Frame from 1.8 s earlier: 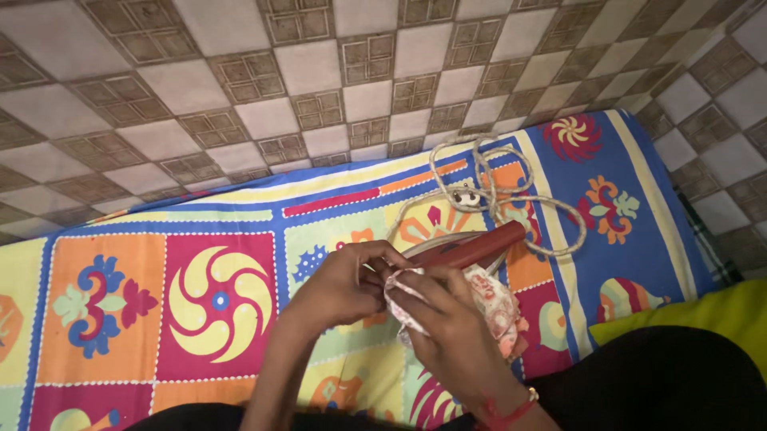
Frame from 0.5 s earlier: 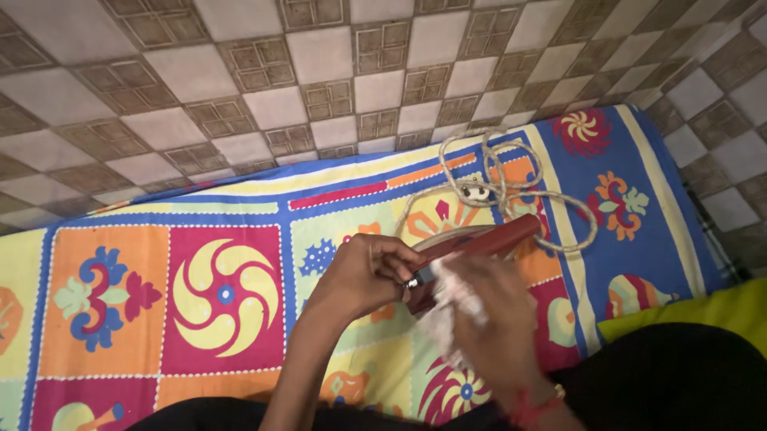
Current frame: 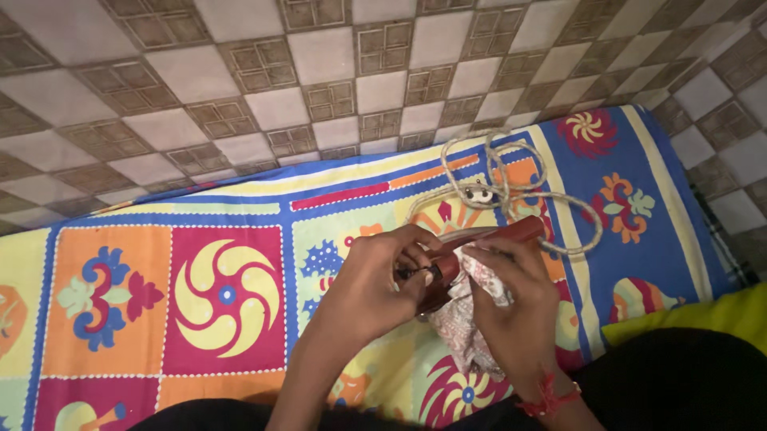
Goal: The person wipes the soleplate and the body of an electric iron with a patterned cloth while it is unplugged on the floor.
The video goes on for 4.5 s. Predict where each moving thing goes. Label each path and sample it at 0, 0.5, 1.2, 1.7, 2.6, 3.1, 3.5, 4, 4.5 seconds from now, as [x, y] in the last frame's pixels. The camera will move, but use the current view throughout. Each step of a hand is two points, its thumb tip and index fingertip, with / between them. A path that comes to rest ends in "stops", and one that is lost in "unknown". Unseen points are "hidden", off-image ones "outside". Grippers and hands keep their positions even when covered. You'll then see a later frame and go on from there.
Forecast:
maroon electric iron with cord: [470, 248] [471, 258] [478, 323] [467, 346] [417, 328] [414, 328] [377, 292] [425, 264] [473, 249]
white and pink patterned cloth: [470, 305] [486, 304] [540, 348] [536, 333] [489, 285] [458, 303] [478, 273] [464, 254] [530, 182]
left hand: [424, 278]/[440, 253] [439, 258]/[436, 255] [476, 289]/[474, 286] [473, 244]/[462, 258] [363, 215]/[400, 248] [364, 217]/[398, 245] [335, 210]/[342, 210] [367, 185]/[393, 214] [501, 290]/[470, 289]
right hand: [476, 281]/[471, 246] [435, 322]/[419, 291] [508, 280]/[490, 269] [515, 299]/[514, 269] [448, 331]/[415, 279] [455, 336]/[415, 281] [373, 279]/[354, 234] [448, 259]/[422, 221] [536, 224]/[537, 189]

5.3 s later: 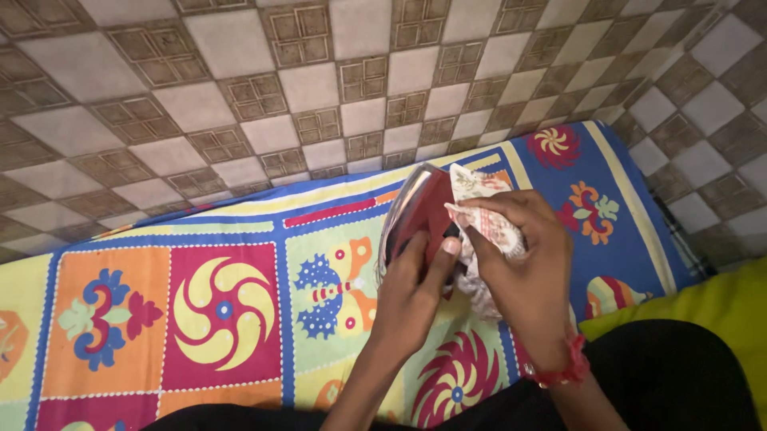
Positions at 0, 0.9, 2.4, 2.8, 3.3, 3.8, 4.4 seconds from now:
maroon electric iron with cord: [422, 221] [409, 205] [396, 216] [396, 214] [393, 218] [394, 217] [400, 218]
white and pink patterned cloth: [485, 233] [441, 259] [434, 233] [437, 259] [436, 263] [437, 252] [444, 259]
left hand: [451, 245]/[446, 258] [415, 246]/[431, 230] [422, 244]/[426, 240] [417, 243]/[423, 233] [411, 244]/[406, 229] [414, 245]/[424, 233] [427, 255]/[431, 244]
right hand: [472, 232]/[468, 199] [442, 260]/[433, 212] [434, 222]/[420, 181] [426, 223]/[426, 189] [421, 227]/[428, 197] [432, 246]/[431, 207] [444, 263]/[431, 219]

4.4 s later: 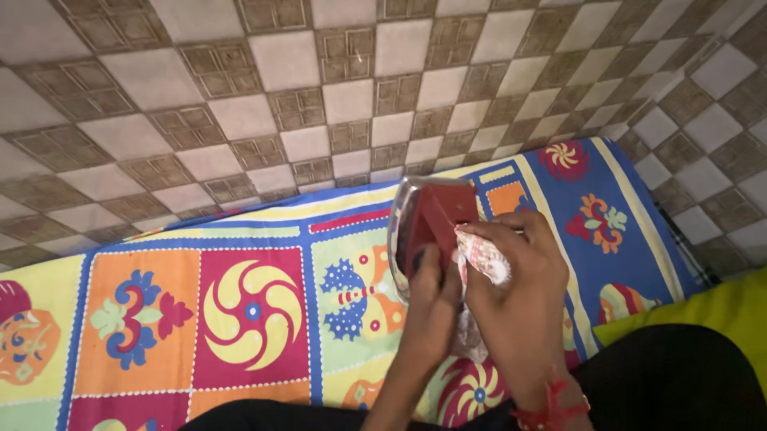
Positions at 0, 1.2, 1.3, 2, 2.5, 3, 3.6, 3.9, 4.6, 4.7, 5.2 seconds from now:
maroon electric iron with cord: [429, 227] [446, 235] [447, 234] [431, 228] [427, 227] [422, 221] [435, 229] [432, 222] [439, 224] [439, 225] [425, 221]
white and pink patterned cloth: [477, 263] [497, 281] [497, 280] [477, 257] [472, 252] [467, 261] [483, 272] [471, 324] [467, 343] [461, 349] [433, 367]
left hand: [456, 262]/[458, 253] [478, 268]/[474, 258] [476, 268]/[473, 258] [452, 256]/[455, 249] [451, 252]/[451, 241] [444, 248]/[448, 238] [461, 255]/[461, 251] [447, 246]/[452, 246] [442, 253]/[456, 249] [445, 252]/[457, 250] [447, 244]/[451, 248]
right hand: [477, 268]/[466, 226] [497, 233]/[498, 204] [497, 241]/[498, 211] [473, 265]/[465, 223] [468, 245]/[461, 206] [463, 222]/[459, 192] [474, 262]/[480, 232] [472, 282]/[477, 264] [479, 303]/[483, 277] [474, 311]/[477, 278] [439, 346]/[432, 307]

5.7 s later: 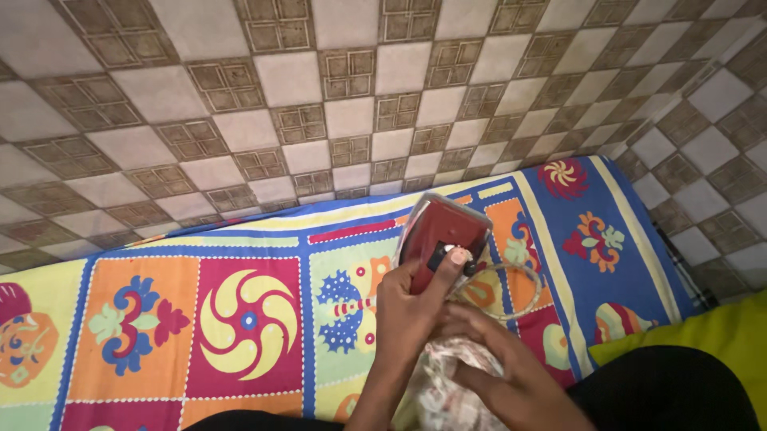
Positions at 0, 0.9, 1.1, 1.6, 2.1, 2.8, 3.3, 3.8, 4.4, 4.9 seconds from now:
maroon electric iron with cord: [437, 245] [429, 237] [421, 252] [428, 264] [428, 274] [435, 273] [369, 249] [350, 252] [361, 284] [340, 268]
white and pink patterned cloth: [453, 383] [461, 275] [463, 252] [467, 261] [476, 283] [482, 297] [440, 376] [543, 333] [551, 363] [580, 338]
left hand: [456, 255]/[455, 285] [430, 267]/[448, 263] [435, 268]/[442, 254] [443, 278]/[456, 272] [455, 284]/[465, 279] [451, 291]/[456, 286] [350, 242]/[375, 250] [291, 234]/[328, 235] [323, 257]/[335, 258] [325, 247]/[320, 245]
right hand: [455, 367]/[441, 322] [462, 281]/[463, 242] [459, 254]/[467, 222] [467, 264]/[466, 234] [467, 278]/[471, 253] [479, 244]/[486, 228] [437, 376]/[432, 335] [569, 260]/[574, 237] [491, 365]/[497, 301] [521, 371]/[491, 316]

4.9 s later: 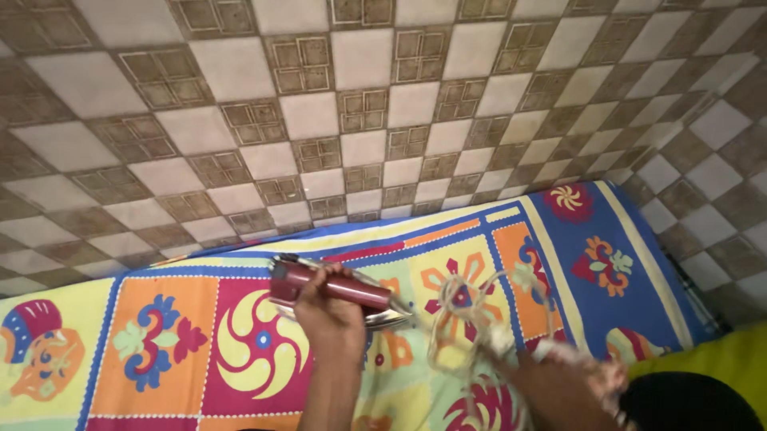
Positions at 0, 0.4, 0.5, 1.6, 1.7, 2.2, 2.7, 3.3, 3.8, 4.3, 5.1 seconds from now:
maroon electric iron with cord: [342, 293] [382, 308] [384, 320] [415, 323] [416, 324] [417, 336] [446, 360] [462, 349] [417, 339] [421, 336] [428, 310]
white and pink patterned cloth: [581, 371] [650, 294] [551, 307] [499, 392] [512, 394] [565, 372] [519, 348] [346, 325] [693, 291] [457, 316] [497, 350]
left hand: [327, 273]/[322, 270] [389, 286]/[390, 282] [391, 289]/[394, 294] [407, 326]/[432, 302] [409, 327]/[428, 309] [426, 306]/[402, 328] [442, 381]/[444, 364] [464, 378]/[461, 355] [416, 319]/[417, 313] [417, 332]/[423, 323] [430, 313]/[422, 314]
right hand: [522, 404]/[492, 346] [564, 265]/[565, 216] [547, 286]/[549, 249] [528, 354]/[533, 339] [556, 353]/[554, 340] [600, 363]/[601, 335] [497, 306]/[488, 280] [315, 340]/[272, 327] [665, 272]/[684, 229] [446, 307]/[437, 285] [446, 348]/[436, 326]

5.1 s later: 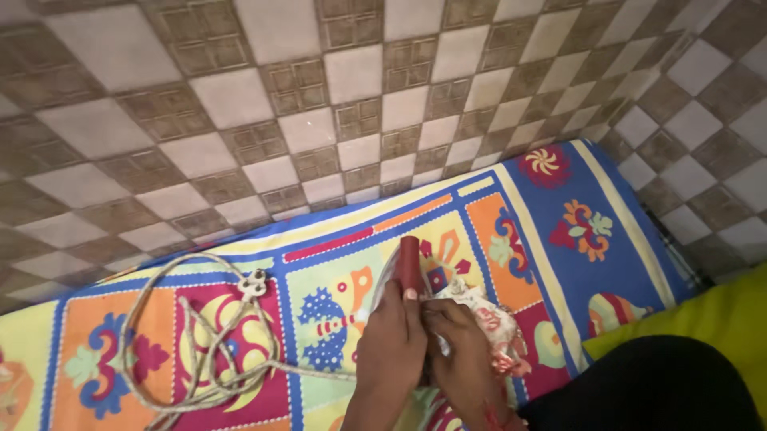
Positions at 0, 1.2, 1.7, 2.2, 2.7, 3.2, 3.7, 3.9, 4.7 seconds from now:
maroon electric iron with cord: [410, 293] [416, 298] [409, 310] [407, 304] [406, 308] [408, 308] [414, 307] [418, 293] [431, 274]
white and pink patterned cloth: [485, 326] [505, 349] [468, 344] [485, 341] [484, 345] [478, 348] [473, 351] [472, 346] [464, 347]
left hand: [412, 297]/[405, 297] [414, 288]/[414, 289] [387, 310]/[392, 289] [436, 339]/[395, 339] [422, 383]/[401, 358] [425, 383]/[402, 360] [432, 367]/[414, 346] [426, 348]/[407, 327] [409, 304]/[419, 267]
right hand: [433, 330]/[421, 309] [432, 311]/[424, 291] [427, 310]/[427, 287] [415, 310]/[413, 287] [408, 311]/[416, 285] [417, 318]/[419, 291] [424, 308]/[428, 284] [430, 290]/[432, 265] [441, 283]/[442, 271]

